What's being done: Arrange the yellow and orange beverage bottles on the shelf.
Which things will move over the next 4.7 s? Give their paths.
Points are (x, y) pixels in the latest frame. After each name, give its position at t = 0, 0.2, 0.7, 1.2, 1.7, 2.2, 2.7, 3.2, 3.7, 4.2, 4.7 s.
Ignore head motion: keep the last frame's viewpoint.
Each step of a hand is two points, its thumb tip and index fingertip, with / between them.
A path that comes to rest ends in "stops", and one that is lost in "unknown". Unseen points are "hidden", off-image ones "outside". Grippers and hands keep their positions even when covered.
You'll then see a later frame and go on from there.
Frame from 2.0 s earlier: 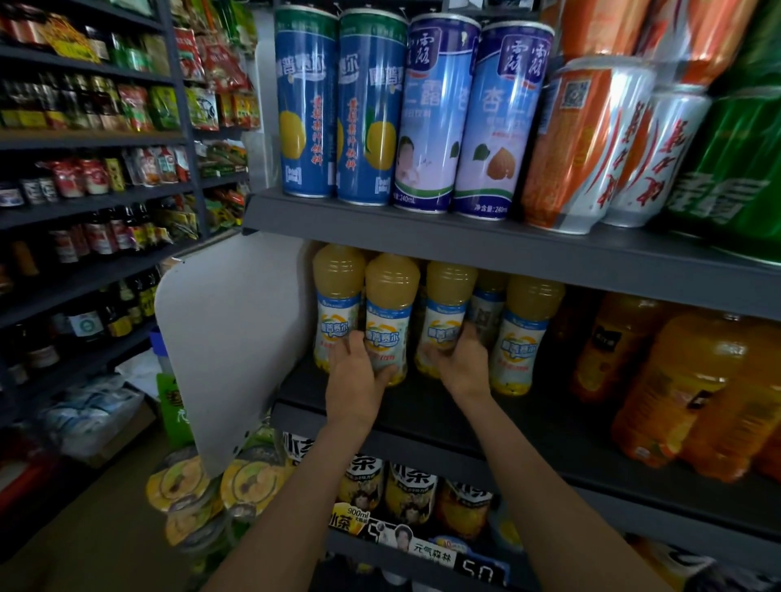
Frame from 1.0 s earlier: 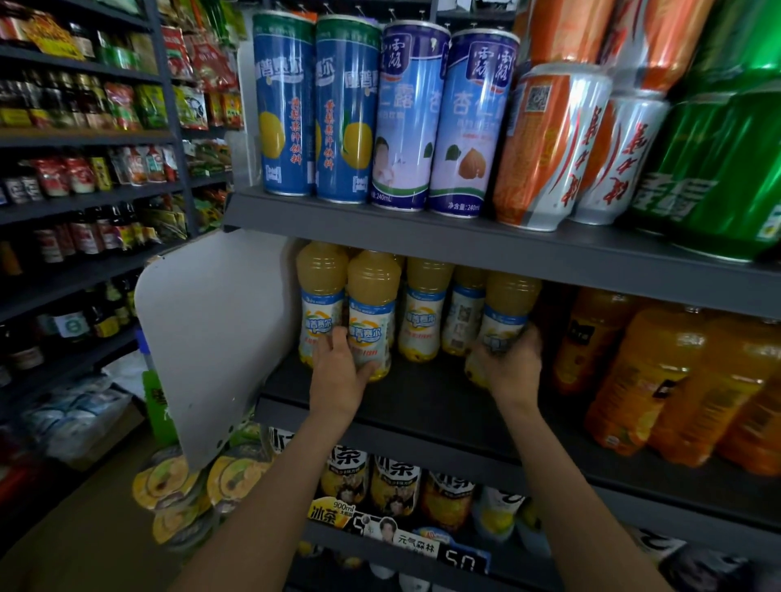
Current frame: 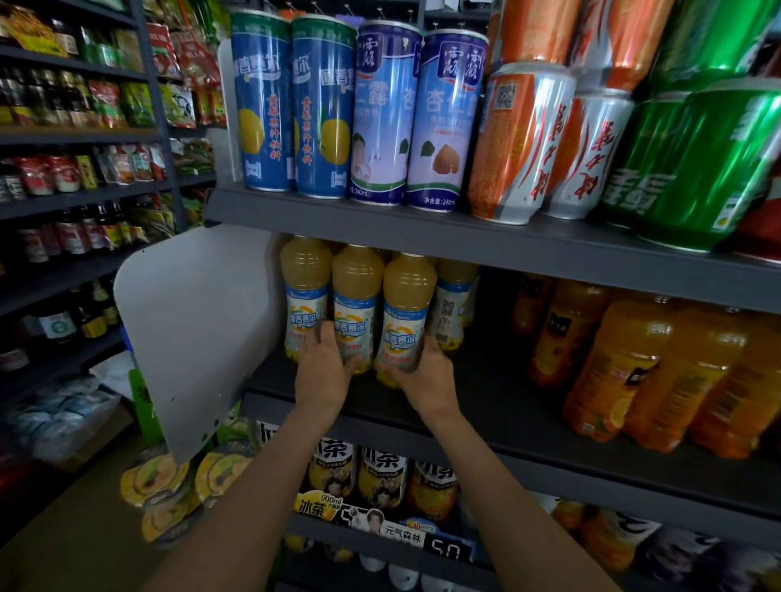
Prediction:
yellow drink bottle with blue and white label: (451, 305) (451, 305) (451, 305) (454, 310) (450, 342) (411, 344) (374, 336) (374, 336) (440, 344) (465, 331) (462, 329)
left hand: (358, 355)/(330, 321) (357, 354)/(332, 322) (370, 349)/(352, 322) (414, 349)/(382, 323) (470, 369)/(432, 320) (425, 371)/(399, 328) (388, 365)/(363, 332) (389, 363)/(365, 329) (453, 370)/(427, 326) (414, 364)/(385, 335) (417, 355)/(387, 332)
right hand: (382, 366)/(412, 338) (384, 358)/(423, 335) (406, 342)/(418, 336) (435, 333)/(456, 309) (442, 395)/(432, 353) (455, 351)/(450, 337) (449, 303)/(472, 301) (438, 335)/(463, 325) (467, 376)/(470, 353) (444, 368)/(471, 344) (446, 366)/(474, 341)

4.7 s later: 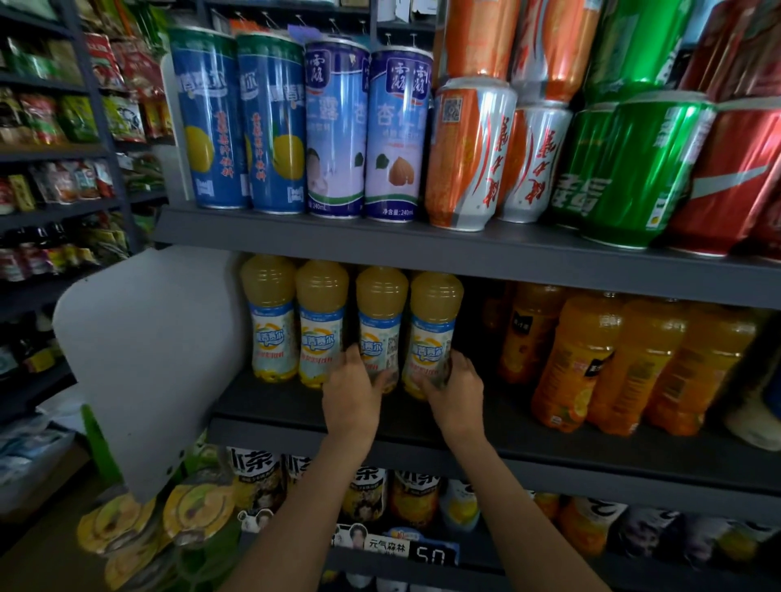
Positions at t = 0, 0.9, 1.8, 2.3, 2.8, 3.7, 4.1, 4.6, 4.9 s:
orange juice bottle with black logo: (576, 361) (576, 361) (583, 354) (525, 353) (475, 349) stops
orange juice bottle with black logo: (530, 333) (530, 333) (530, 333) (530, 333) (518, 324) (502, 323) stops
left hand: (389, 365)/(357, 344) (331, 377)/(298, 339) (506, 402)/(495, 358) (541, 396)/(514, 353) (500, 391)/(464, 345) stops
right hand: (418, 373)/(443, 346) (363, 375)/(400, 333) (561, 382)/(614, 355) (541, 378)/(544, 358) (501, 357)/(544, 327) (488, 357)/(517, 332) (484, 358)/(522, 337) (487, 361)/(515, 338) (475, 358)/(507, 325)

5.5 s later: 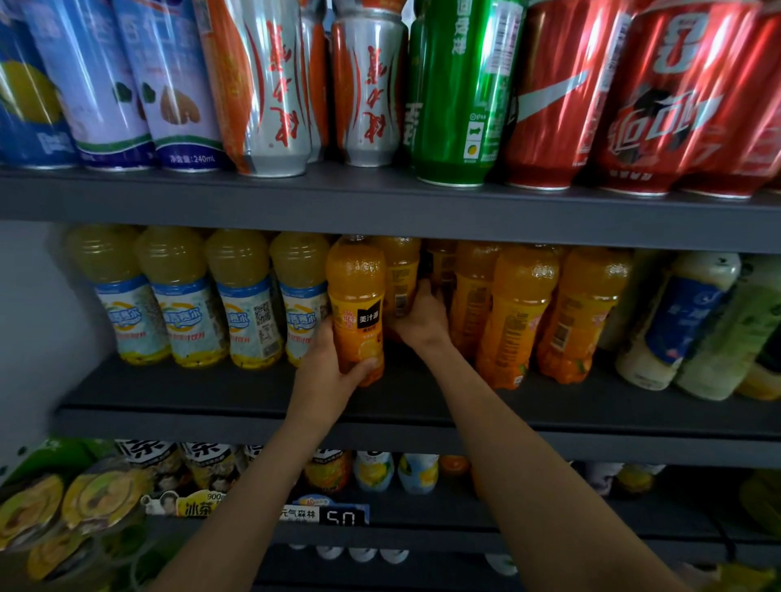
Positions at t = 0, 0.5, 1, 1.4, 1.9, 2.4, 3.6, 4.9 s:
orange juice bottle with black logo: (358, 309) (356, 309) (355, 310) (369, 303) (386, 298) (387, 297) (407, 276) (407, 276)
orange juice bottle with black logo: (516, 316) (516, 316) (516, 316) (525, 309) (514, 314) (492, 319) (379, 320) (378, 320)
orange juice bottle with black logo: (471, 298) (471, 298) (471, 298) (471, 298) (471, 298) (471, 298) (451, 298) (442, 289)
left hand: (377, 356)/(346, 311) (377, 356)/(343, 310) (376, 358)/(345, 310) (387, 353)/(361, 309) (400, 340)/(374, 304) (402, 346)/(373, 309) (401, 362)/(370, 307) (398, 361)/(370, 309)
right hand: (382, 312)/(413, 280) (384, 311)/(413, 286) (391, 318)/(418, 288) (469, 326)/(497, 287) (488, 336)/(529, 313) (463, 339)/(511, 317) (419, 325)/(473, 309) (420, 306)/(461, 283)

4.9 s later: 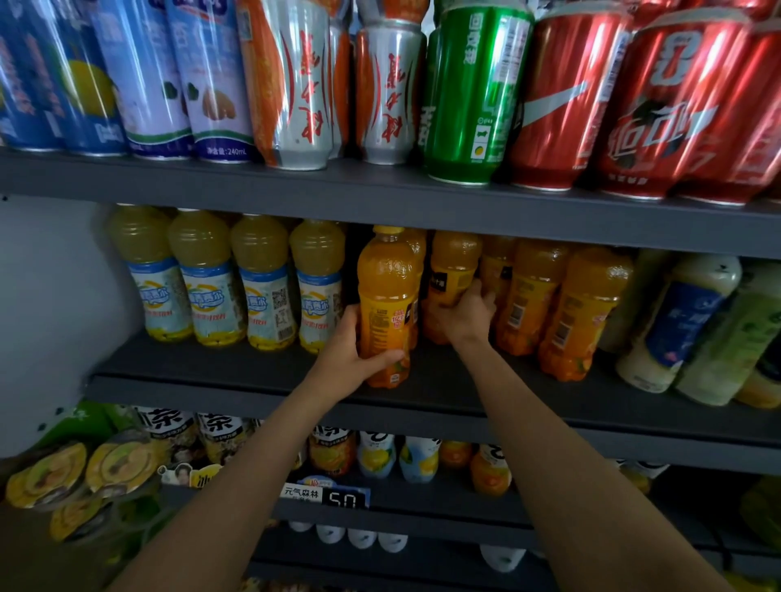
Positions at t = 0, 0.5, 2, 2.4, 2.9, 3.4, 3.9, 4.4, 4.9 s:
orange juice bottle with black logo: (416, 275) (416, 275) (397, 292) stops
orange juice bottle with black logo: (387, 309) (388, 308) (451, 306) (454, 297) (451, 294) (462, 295) (464, 296) stops
orange juice bottle with black logo: (530, 298) (530, 298) (530, 298) (530, 298) (530, 298) (536, 293) (521, 295) (509, 300) (504, 303)
left hand: (404, 348)/(380, 299) (402, 350)/(378, 300) (400, 333)/(378, 307) (409, 333)/(372, 303) (411, 340)/(377, 313) (449, 347)/(430, 299) (458, 339)/(427, 292) (454, 335)/(426, 289) (453, 335)/(426, 289)
right hand: (428, 300)/(468, 280) (431, 307)/(454, 280) (428, 351)/(459, 320) (425, 337)/(466, 318) (423, 332)/(468, 311) (491, 321)/(551, 293) (493, 316)/(539, 304) (478, 325)/(524, 310) (471, 342)/(522, 325)

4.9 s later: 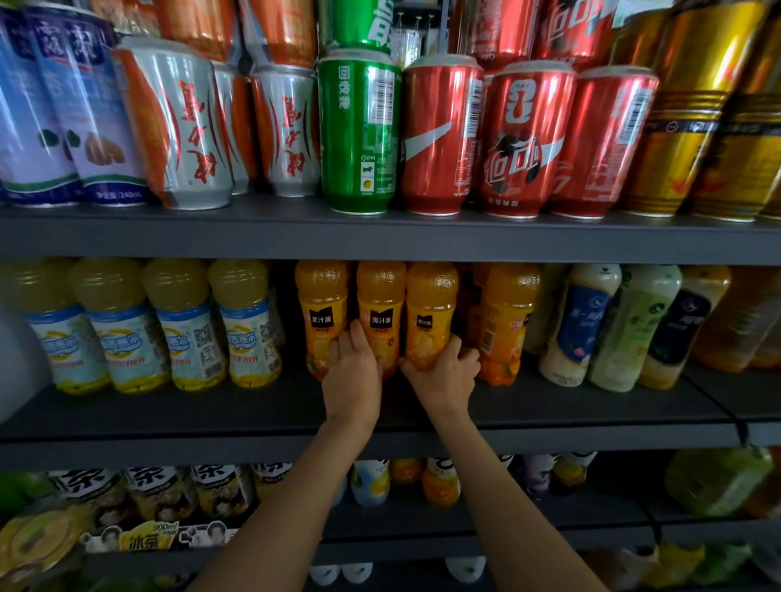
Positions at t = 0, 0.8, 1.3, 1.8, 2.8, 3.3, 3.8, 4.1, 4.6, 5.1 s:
orange juice bottle with black logo: (381, 317) (380, 318) (381, 319) (388, 294) stops
orange juice bottle with black logo: (506, 323) (506, 323) (506, 323) (505, 322) (401, 337) stops
orange juice bottle with black logo: (475, 302) (475, 302) (475, 302) (475, 302) (475, 302) (473, 306) (474, 303) (472, 305) (471, 306) (514, 305)
left hand: (384, 354)/(354, 311) (379, 354)/(355, 311) (392, 360)/(356, 326) (385, 388)/(381, 349) (426, 346)/(394, 311) (425, 347)/(397, 307) stops
right hand: (403, 358)/(451, 337) (406, 342)/(451, 326) (404, 350)/(447, 330) (435, 349)/(474, 323) (497, 322)/(524, 312) (463, 332)/(489, 299) (461, 332)/(484, 304) (461, 334)/(481, 306) (453, 335)/(478, 306) (490, 335)/(524, 315)

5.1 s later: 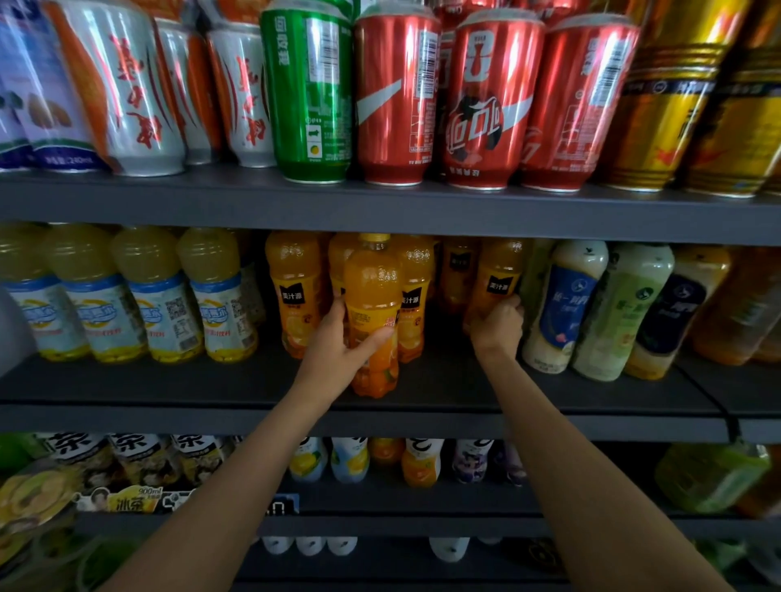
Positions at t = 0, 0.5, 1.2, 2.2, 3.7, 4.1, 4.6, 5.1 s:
orange juice bottle with black logo: (372, 316) (372, 316) (371, 318) (370, 318) (371, 318) (379, 319) (459, 313) (455, 298)
orange juice bottle with black logo: (495, 287) (496, 291) (496, 291) (496, 291) (446, 287) (445, 289) hidden hidden
left hand: (391, 325)/(364, 282) (390, 326)/(366, 284) (389, 327)/(368, 282) (388, 328)/(367, 284) (388, 327)/(362, 283) (395, 329)/(375, 289) (452, 335)/(425, 296) (420, 328)/(384, 298)
right hand: (471, 317)/(509, 298) (439, 300)/(456, 273) (452, 290)/(472, 270) (444, 295)/(462, 278) (432, 306)/(453, 286) (445, 311)/(474, 280) (437, 338)/(464, 314) (426, 318)/(467, 295)

